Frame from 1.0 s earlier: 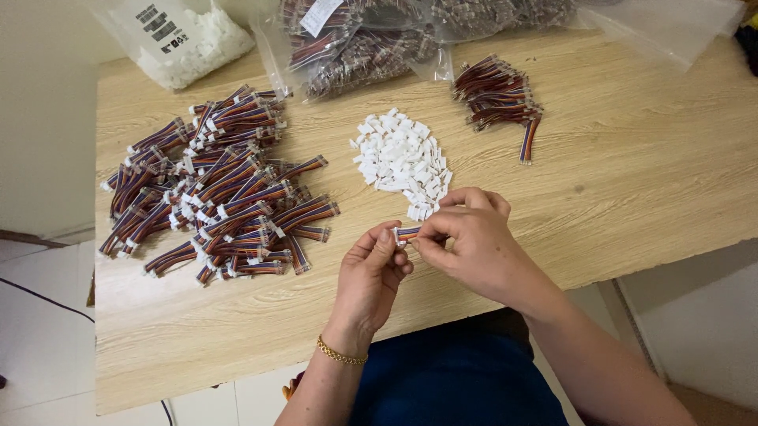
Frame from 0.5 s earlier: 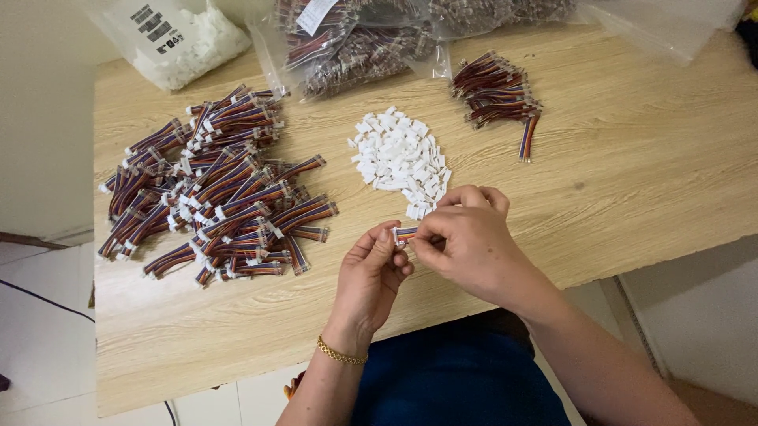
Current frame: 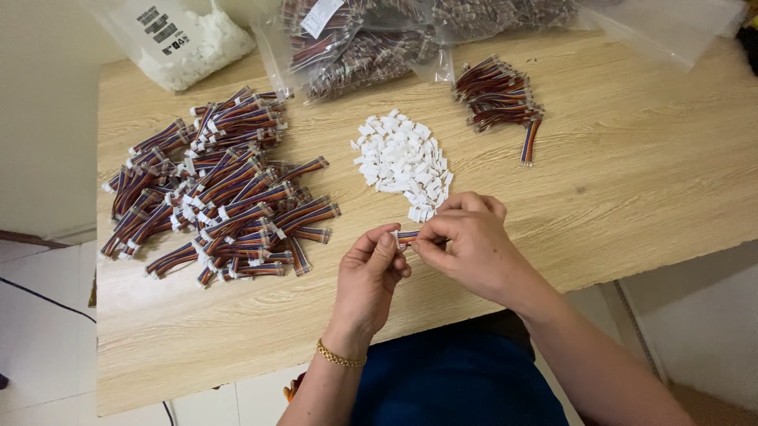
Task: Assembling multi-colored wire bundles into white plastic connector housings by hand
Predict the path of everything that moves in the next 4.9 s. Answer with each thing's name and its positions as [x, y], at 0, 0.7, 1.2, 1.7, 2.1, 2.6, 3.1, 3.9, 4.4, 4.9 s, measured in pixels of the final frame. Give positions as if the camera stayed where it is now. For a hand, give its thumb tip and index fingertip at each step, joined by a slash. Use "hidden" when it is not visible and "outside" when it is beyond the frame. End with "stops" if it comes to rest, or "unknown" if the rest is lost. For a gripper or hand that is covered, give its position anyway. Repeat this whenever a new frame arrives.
multi-colored wire bundle: [529, 142] [529, 142] [529, 142] [535, 137] [539, 133] [451, 160] [419, 221] [423, 234] [434, 223] [444, 217]
left hand: [389, 235]/[397, 227] [394, 234]/[399, 226] [394, 233]/[396, 224] [157, 203]/[137, 191] [172, 203]/[158, 204] [417, 183]/[419, 169] [422, 210]/[425, 214] [425, 228]/[433, 233] [430, 230]/[440, 233] [417, 233]/[422, 241]
right hand: [414, 246]/[423, 254] [414, 243]/[420, 249] [410, 240]/[413, 247] [515, 159]/[525, 155] [533, 152]/[539, 166] [453, 203]/[459, 208] [441, 207]/[444, 198] [444, 216]/[444, 224] [456, 208]/[457, 217] [472, 202]/[472, 214]

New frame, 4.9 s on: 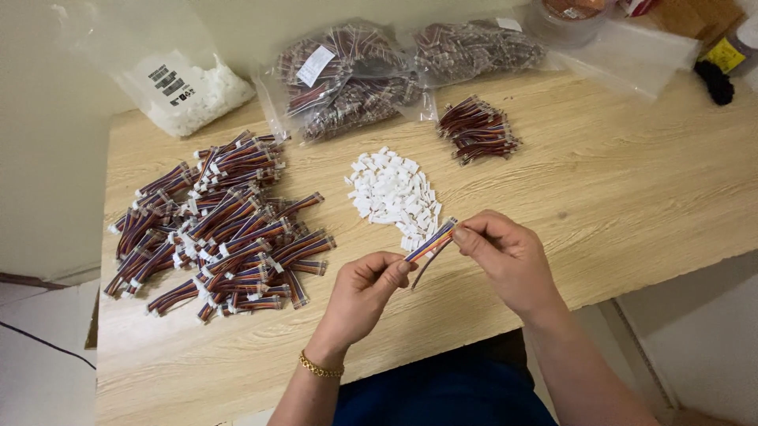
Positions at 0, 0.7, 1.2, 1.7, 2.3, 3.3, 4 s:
multi-colored wire bundle: [430, 246] [426, 270] [429, 295] [460, 270] [456, 258] [406, 273] [410, 280]
left hand: [407, 263]/[413, 270] [415, 271]/[416, 272] [421, 295]/[421, 298] [428, 256]/[427, 258] [424, 255]/[424, 247] [388, 276]/[394, 259] [384, 275]/[392, 259]
right hand: [455, 231]/[456, 242] [431, 266]/[443, 272] [430, 294]/[438, 300] [460, 272]/[462, 280] [456, 262]/[458, 269] [403, 272]/[409, 282] [410, 283]/[417, 293]

